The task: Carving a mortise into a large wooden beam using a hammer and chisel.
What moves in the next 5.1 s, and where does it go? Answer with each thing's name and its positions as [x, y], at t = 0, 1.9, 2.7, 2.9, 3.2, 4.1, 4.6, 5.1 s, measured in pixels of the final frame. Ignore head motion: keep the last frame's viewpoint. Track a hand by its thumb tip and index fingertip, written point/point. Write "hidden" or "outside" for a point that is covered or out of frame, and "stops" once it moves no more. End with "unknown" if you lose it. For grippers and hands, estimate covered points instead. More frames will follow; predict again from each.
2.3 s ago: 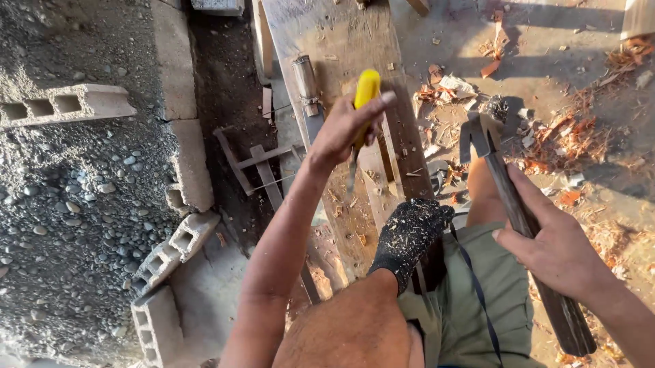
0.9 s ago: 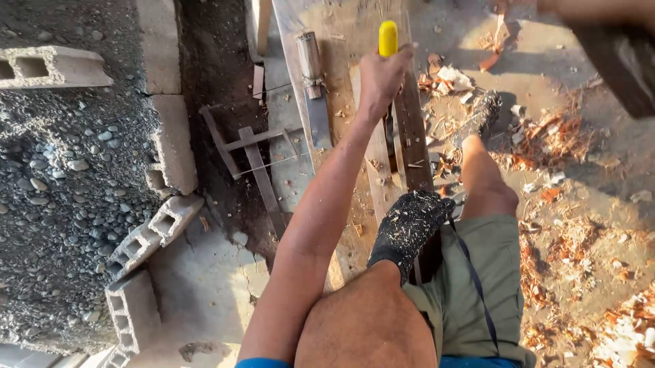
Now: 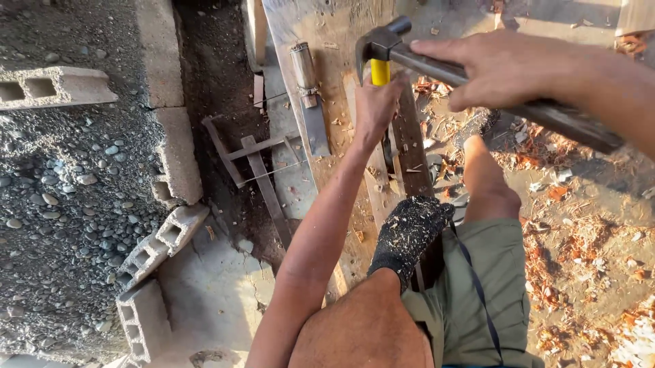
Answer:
claw hammer with dark handle: [481, 84] [508, 274] [517, 309] [493, 309] [481, 306] [489, 277] [487, 256] [487, 235]
yellow-handled chisel: [382, 102] [193, 297] [411, 209] [405, 205] [402, 196] [399, 186] [401, 181] [397, 180]
left hand: [405, 70]/[397, 81] [394, 320]/[366, 248] [414, 234]/[423, 231] [412, 226]/[422, 225] [408, 220]/[422, 218] [403, 206]/[408, 206] [401, 202]/[414, 201] [396, 202]/[411, 202]
right hand: [453, 101]/[424, 44] [489, 283]/[507, 277] [497, 307]/[509, 298] [480, 306]/[488, 298] [467, 308]/[476, 301] [476, 264]/[479, 265] [471, 249]/[478, 252] [473, 237]/[478, 238]

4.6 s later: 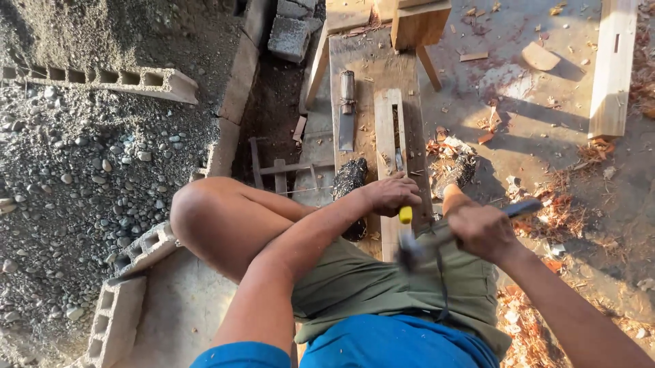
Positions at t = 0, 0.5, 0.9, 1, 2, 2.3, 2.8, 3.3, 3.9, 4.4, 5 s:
claw hammer with dark handle: [466, 230] [466, 214] [468, 218] [466, 220] [456, 200] [486, 214] [471, 252] [467, 244] [457, 224] [451, 224] [453, 227]
yellow-handled chisel: [402, 187] [399, 186] [400, 186] [399, 185] [399, 172] [392, 127] [403, 196] [403, 196] [399, 180] [400, 189] [397, 176]
left hand: [400, 206]/[411, 205] [396, 207]/[409, 208] [398, 204]/[409, 206] [399, 205]/[409, 206] [403, 181]/[413, 180] [410, 126]/[408, 119] [408, 213]/[414, 210] [411, 211]/[413, 209] [401, 201]/[411, 194] [405, 206]/[413, 194] [400, 202]/[409, 192]
right hand: [453, 225]/[458, 225] [455, 218]/[459, 215] [457, 218]/[459, 220] [454, 216]/[455, 215] [446, 202]/[454, 200] [464, 214]/[476, 216] [453, 250]/[467, 251] [452, 234]/[460, 236] [447, 225]/[451, 221] [438, 223]/[445, 222] [441, 224]/[446, 223]

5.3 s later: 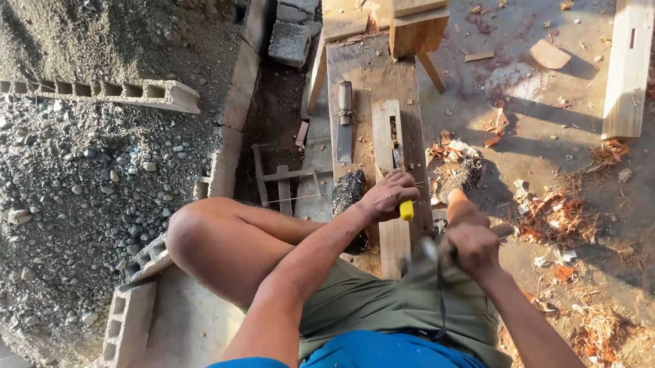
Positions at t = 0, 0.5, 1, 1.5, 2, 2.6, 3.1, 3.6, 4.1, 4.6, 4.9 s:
claw hammer with dark handle: [458, 247] [459, 240] [476, 248] [479, 276] [452, 277] [456, 248] [458, 244] [444, 249] [444, 221] [450, 215] [449, 240]
yellow-handled chisel: [402, 186] [401, 189] [371, 74] [402, 187] [402, 187] [404, 186] [404, 186] [401, 176] [400, 170] [398, 175] [402, 176]
left hand: [408, 206]/[414, 198] [403, 205]/[412, 199] [395, 104]/[399, 101] [404, 204]/[416, 198] [403, 209]/[415, 200] [402, 206]/[415, 203] [404, 204]/[415, 200] [406, 190]/[414, 183] [404, 195]/[415, 186] stops
right hand: [444, 234]/[449, 234] [446, 230]/[452, 230] [464, 247]/[471, 242] [468, 278]/[480, 269] [442, 272]/[451, 268] [438, 238]/[444, 239] [443, 233]/[448, 234] [436, 244]/[441, 237] [431, 224]/[439, 219] [442, 213]/[445, 208] [434, 229]/[438, 229]

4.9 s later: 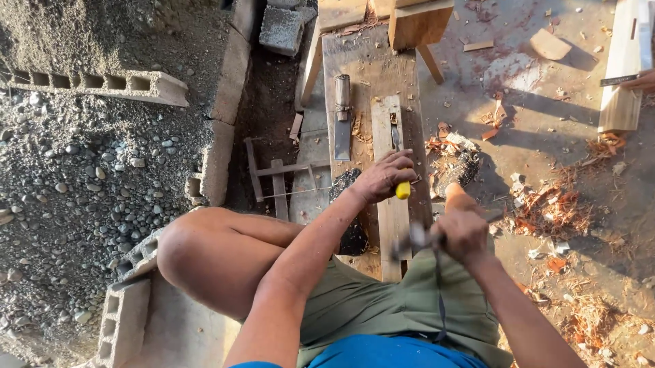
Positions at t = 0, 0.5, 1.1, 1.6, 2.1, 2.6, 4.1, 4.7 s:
claw hammer with dark handle: [448, 231] [475, 253] [480, 270] [484, 278] [460, 270] [451, 252] [450, 247] [451, 252]
yellow-handled chisel: [399, 166] [404, 139] [398, 113] [406, 175] [405, 174] [402, 168] stops
left hand: [405, 185]/[414, 178] [412, 154]/[416, 145] [417, 128]/[418, 124] [421, 198]/[423, 189] [423, 194]/[419, 187] [417, 191]/[415, 183] [404, 190]/[414, 180] [401, 190]/[411, 181]
right hand: [433, 220]/[438, 220] [463, 256]/[472, 245] [465, 268]/[477, 264] [461, 276]/[480, 276] [448, 271]/[459, 259] [443, 243]/[448, 241] [439, 236]/[445, 231] [441, 229]/[443, 223]

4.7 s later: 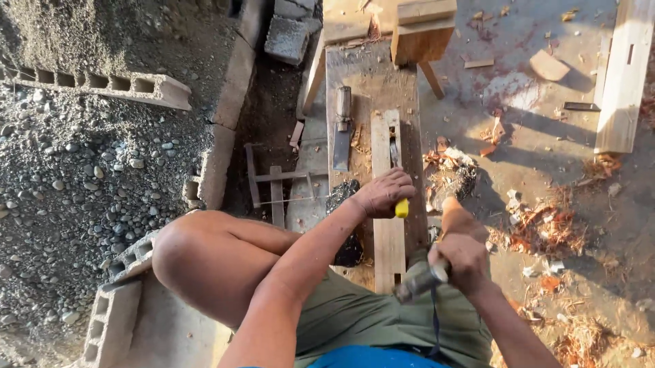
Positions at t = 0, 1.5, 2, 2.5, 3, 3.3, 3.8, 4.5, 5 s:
claw hammer with dark handle: [445, 268] [502, 282] [507, 316] [484, 272] [441, 155] [435, 162] [429, 176] [486, 330] [485, 326]
yellow-handled chisel: [398, 184] hidden [325, 50] [337, 48] [375, 64] [380, 79] [387, 103] [380, 69] [329, 158]
right hand: [436, 244]/[439, 238] [483, 283]/[489, 282] [484, 321]/[492, 320] [463, 274]/[478, 255] [434, 171]/[421, 128] [424, 167]/[419, 117] [420, 186]/[414, 136] [470, 326]/[495, 291] [476, 340]/[486, 302]

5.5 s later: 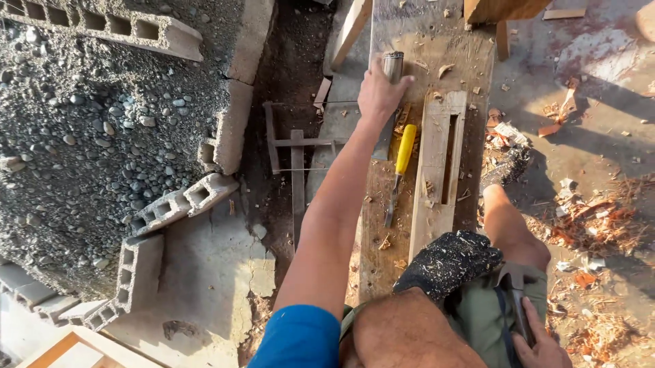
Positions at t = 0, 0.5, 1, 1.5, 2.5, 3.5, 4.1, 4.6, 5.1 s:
claw hammer with dark handle: [524, 329] [520, 321] [516, 329] [521, 335] [543, 188] [537, 181] [572, 194] [547, 228] [580, 273]
wide chisel with thick metal-banded handle: [387, 102] [389, 100] [433, 104] [452, 120] [450, 117] [456, 115] [469, 124] [464, 163] [449, 123]
left hand: [406, 76]/[377, 61] [401, 85]/[384, 67] [460, 97]/[448, 84] [486, 106]/[468, 93] [480, 112]/[466, 81] [482, 115]/[468, 90] [492, 123]/[477, 96] [486, 157]/[483, 126] [477, 112]/[464, 98]
right hand: [514, 335]/[529, 299] [512, 329]/[527, 295] [508, 333]/[524, 297] [511, 336]/[527, 300] [525, 196]/[522, 130] [523, 190]/[513, 130] [543, 204]/[543, 135] [533, 230]/[544, 162] [557, 280]/[589, 219]

